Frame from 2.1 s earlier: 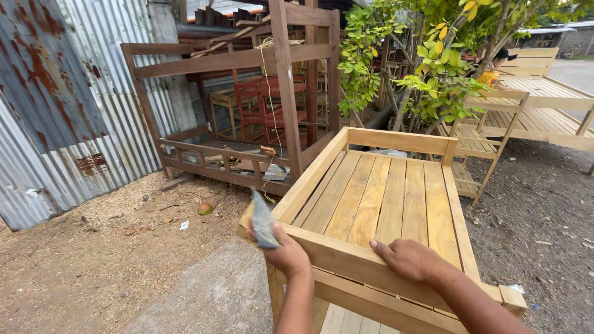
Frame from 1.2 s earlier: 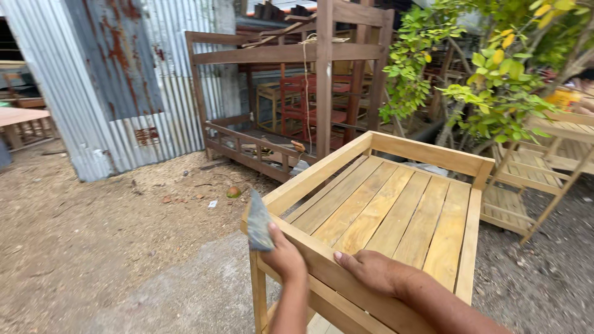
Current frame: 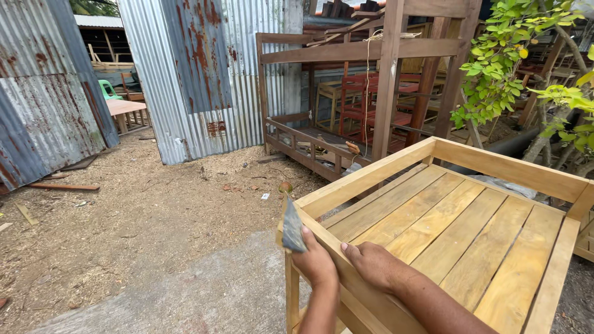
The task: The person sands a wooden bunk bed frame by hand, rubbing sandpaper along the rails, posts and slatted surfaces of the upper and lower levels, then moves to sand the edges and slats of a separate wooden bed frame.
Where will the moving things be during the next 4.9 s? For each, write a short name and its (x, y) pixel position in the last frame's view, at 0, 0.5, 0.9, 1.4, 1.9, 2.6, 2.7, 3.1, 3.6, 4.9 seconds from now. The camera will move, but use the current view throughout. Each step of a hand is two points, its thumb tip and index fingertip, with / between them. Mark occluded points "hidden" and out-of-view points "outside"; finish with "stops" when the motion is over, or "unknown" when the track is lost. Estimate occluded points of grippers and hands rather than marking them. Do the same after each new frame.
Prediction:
folded gray sandpaper: (292, 228) (286, 220) (289, 220) (286, 229) (288, 227) (322, 257) (324, 258) (329, 258) (333, 263) (299, 234)
left hand: (307, 230)/(313, 235) (300, 222)/(304, 227) (304, 224)/(306, 225) (301, 229)/(307, 234) (301, 224)/(301, 228) (331, 254)/(320, 244) (335, 257)/(327, 246) (337, 255)/(320, 246) (339, 260)/(326, 250) (310, 232)/(314, 237)
right hand: (343, 244)/(354, 263) (342, 242)/(346, 265) (345, 239)/(347, 262) (340, 239)/(344, 262) (340, 239)/(346, 263) (342, 239)/(342, 260) (342, 240)/(344, 259) stops

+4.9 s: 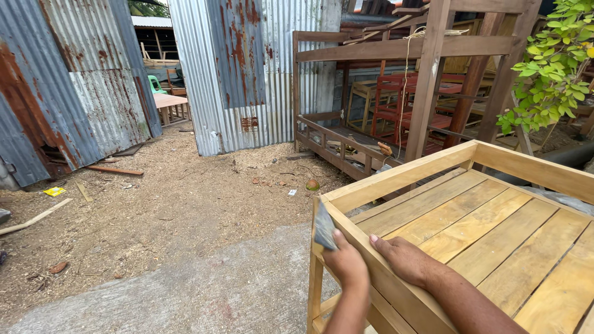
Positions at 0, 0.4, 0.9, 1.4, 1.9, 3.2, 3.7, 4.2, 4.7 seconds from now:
folded gray sandpaper: (324, 227) (316, 225) (322, 227) (328, 229) (339, 232) (327, 260) (327, 258) (352, 293) (331, 278)
left hand: (335, 226)/(338, 232) (325, 222)/(334, 232) (338, 230)/(344, 235) (345, 234)/(349, 234) (354, 241)/(339, 221) (339, 252)/(335, 257) (340, 262)/(320, 242) (366, 295)/(344, 267) (337, 268)/(339, 271)
right hand: (372, 235)/(372, 259) (373, 237)/(373, 261) (375, 238)/(373, 260) (379, 237)/(375, 259) (401, 216)/(371, 241) (351, 227)/(356, 237) stops

